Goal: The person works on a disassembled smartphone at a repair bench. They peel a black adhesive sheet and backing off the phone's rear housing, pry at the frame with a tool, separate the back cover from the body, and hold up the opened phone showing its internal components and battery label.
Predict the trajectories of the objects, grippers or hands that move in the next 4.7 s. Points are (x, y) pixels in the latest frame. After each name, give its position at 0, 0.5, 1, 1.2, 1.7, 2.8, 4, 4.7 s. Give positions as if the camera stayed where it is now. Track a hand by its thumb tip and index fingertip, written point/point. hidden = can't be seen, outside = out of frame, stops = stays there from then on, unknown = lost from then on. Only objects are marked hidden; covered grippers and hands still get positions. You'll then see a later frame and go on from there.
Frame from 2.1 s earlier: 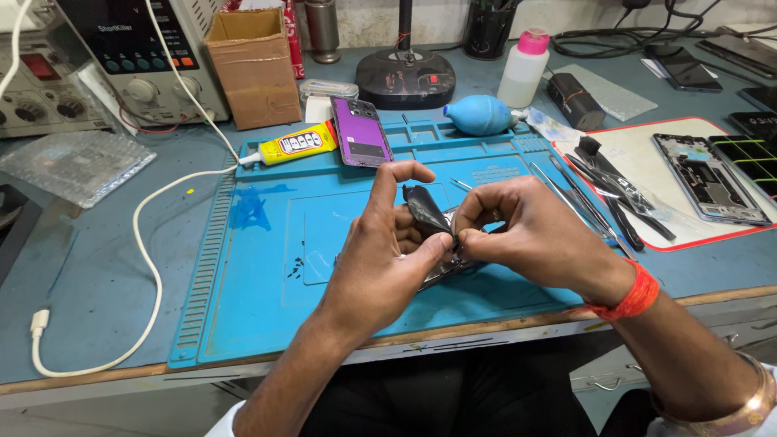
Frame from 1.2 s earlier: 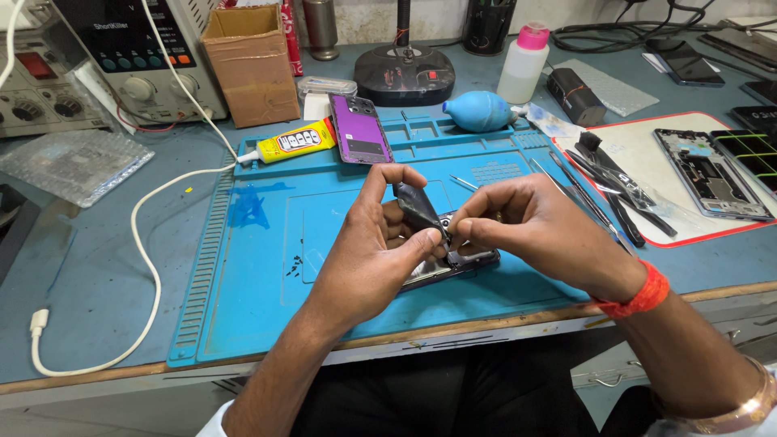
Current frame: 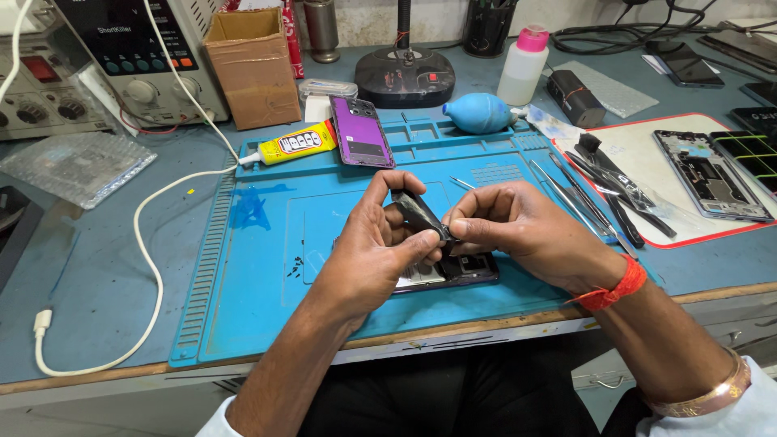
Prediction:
black adhesive sheet: (420, 216) (418, 219) (411, 217) (402, 220) (401, 246) (406, 264) (409, 274) (413, 274)
thin metal pry tool with black grip: (589, 200) (589, 200) (589, 200) (589, 200) (589, 200) (589, 200) (589, 200) (657, 100)
left hand: (439, 235)/(423, 192) (434, 237)/(420, 188) (460, 233)/(411, 186) (438, 232)/(401, 173) (399, 248)/(390, 212) (415, 316)/(408, 240) (422, 313)/(411, 245) (421, 314)/(418, 248)
right hand: (458, 225)/(448, 234) (459, 225)/(450, 233) (461, 232)/(448, 240) (482, 227)/(469, 233) (505, 231)/(496, 233) (513, 232)/(505, 228) (578, 192)/(608, 181) (621, 138)/(619, 112)

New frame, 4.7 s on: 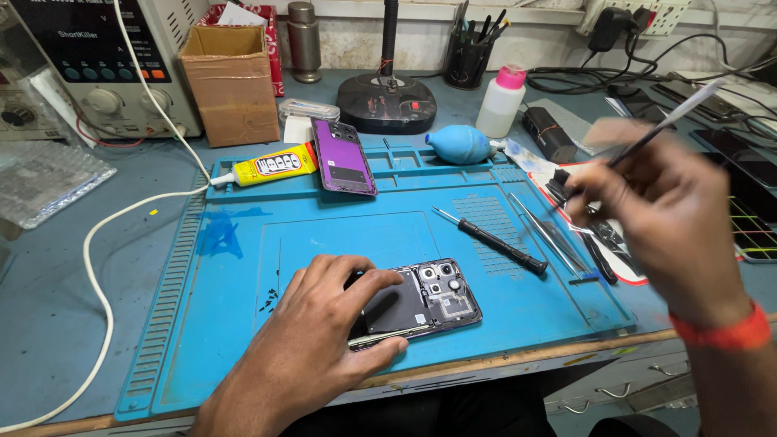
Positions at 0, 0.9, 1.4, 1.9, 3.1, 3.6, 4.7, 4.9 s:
thin metal pry tool with black grip: (634, 148) (564, 262) (561, 251) (555, 258) (575, 297) (551, 292) (548, 390) (499, 385)
left hand: (398, 347)/(396, 277) (422, 349)/(416, 265) (420, 350)/(414, 265) (421, 347)/(415, 265) (420, 345)/(414, 273) (426, 343)/(419, 271) stops
right hand: (594, 177)/(591, 152) (506, 300)/(515, 288) (500, 300)/(504, 287) (498, 306)/(500, 296) (496, 325)/(502, 309) (489, 318)/(493, 303) (486, 354)/(475, 342) (468, 376)/(472, 371)

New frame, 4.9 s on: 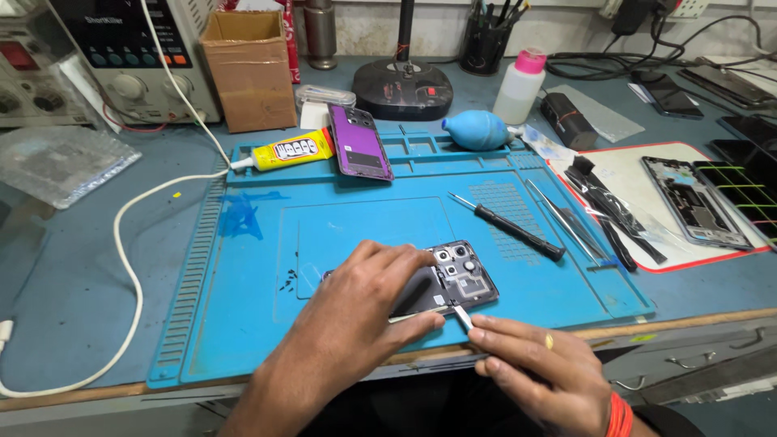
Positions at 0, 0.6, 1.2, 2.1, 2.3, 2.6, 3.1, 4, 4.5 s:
thin metal pry tool with black grip: (512, 370) (508, 379) (502, 377) (502, 379) (505, 380) (543, 380) (532, 379) (518, 379) (514, 379)
left hand: (441, 322)/(431, 261) (440, 324)/(430, 267) (436, 324)/(433, 273) (436, 326)/(432, 263) (436, 327)/(431, 259) (438, 324)/(429, 255) (427, 324)/(419, 256) (419, 320)/(419, 259) (421, 319)/(420, 258)
right hand: (481, 361)/(486, 356) (479, 364)/(469, 349) (486, 364)/(464, 347) (476, 366)/(464, 351) (479, 369)/(469, 350) (510, 367)/(506, 347) (494, 356)/(503, 343) (487, 356)/(487, 338) (486, 356)/(484, 339)

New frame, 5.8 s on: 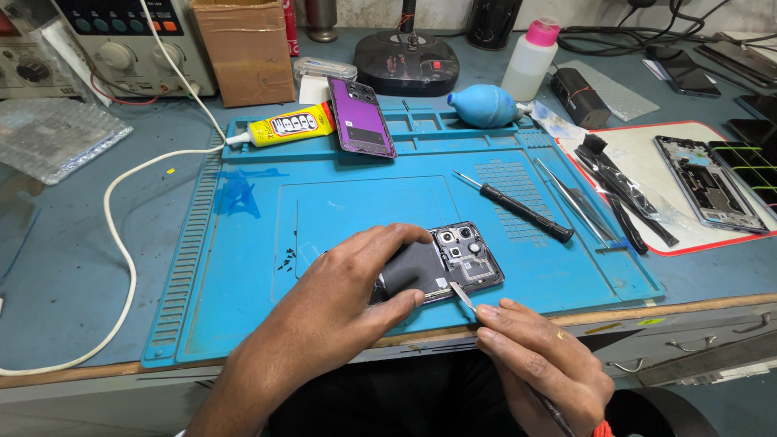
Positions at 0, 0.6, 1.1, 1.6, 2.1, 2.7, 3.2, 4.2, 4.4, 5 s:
black adhesive sheet: (412, 268) (410, 268) (398, 269) (403, 270) (401, 271) (384, 269) (381, 268) (411, 233) (413, 228) (404, 226)
thin metal pry tool with black grip: (515, 362) (520, 360) (522, 356) (587, 321) (507, 232) (507, 200) stops
left hand: (421, 300)/(423, 240) (413, 301)/(420, 227) (381, 305)/(392, 228) (382, 300)/(385, 231) (389, 304)/(385, 226) (381, 304)/(382, 230) (387, 305)/(383, 229) (426, 259)/(418, 201) (429, 247)/(429, 196) (429, 240)/(421, 191)
right hand: (484, 335)/(484, 320) (484, 338)/(491, 323) (486, 333)/(495, 321) (577, 316)/(585, 291) (499, 250)/(509, 223) (406, 319)/(407, 279) (414, 299)/(419, 286) (453, 237)/(447, 255) (443, 254)/(447, 270) (438, 242)/(430, 264)

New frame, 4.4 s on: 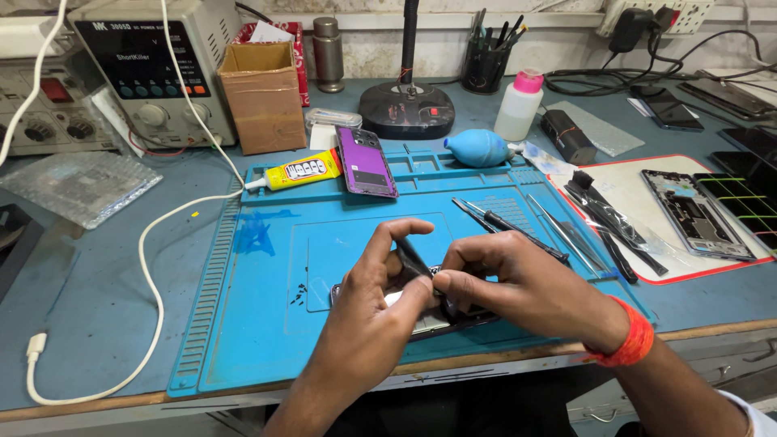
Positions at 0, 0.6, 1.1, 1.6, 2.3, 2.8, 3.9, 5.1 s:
opened smartphone body: (422, 306) (419, 305) (418, 306) (354, 293) (386, 286) (389, 266) (436, 278) (434, 291)
black adhesive sheet: (415, 261) (407, 259) (408, 261) (365, 240) (376, 235) (399, 219) (426, 272) (429, 250)
left hand: (430, 279)/(429, 231) (430, 272)/(422, 227) (425, 272)/(420, 232) (390, 261)/(383, 207) (393, 255)/(396, 209) (392, 203)/(394, 169) (367, 286)/(360, 233) (449, 269)/(430, 206)
right hand: (445, 285)/(449, 301) (439, 275)/(432, 295) (445, 270)/(439, 292) (470, 242)/(468, 262) (412, 321)/(385, 222) (428, 290)/(406, 215) (473, 314)/(446, 229) (467, 265)/(458, 273)

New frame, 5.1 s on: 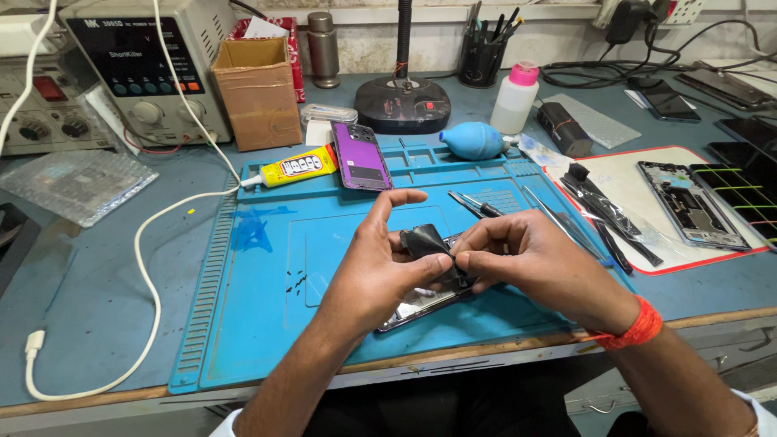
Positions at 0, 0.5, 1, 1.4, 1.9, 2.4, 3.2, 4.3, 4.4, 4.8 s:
black adhesive sheet: (426, 244) (427, 247) (423, 249) (425, 248) (425, 247) (424, 253) (428, 256) stops
left hand: (446, 263)/(427, 201) (442, 259)/(428, 219) (436, 264)/(420, 210) (447, 267)/(440, 218) (448, 266)/(433, 206) (444, 270)/(426, 213) (440, 243)/(430, 205) (431, 249)/(420, 213) (433, 252)/(424, 214) (430, 247)/(433, 205)
right hand: (464, 259)/(455, 267) (466, 256)/(456, 259) (467, 253)/(451, 261) (459, 264)/(457, 267) (458, 250)/(452, 259) (462, 247)/(450, 258) (448, 252)/(447, 263) (453, 241)/(449, 255) (452, 236)/(448, 251) (442, 247)/(445, 254)

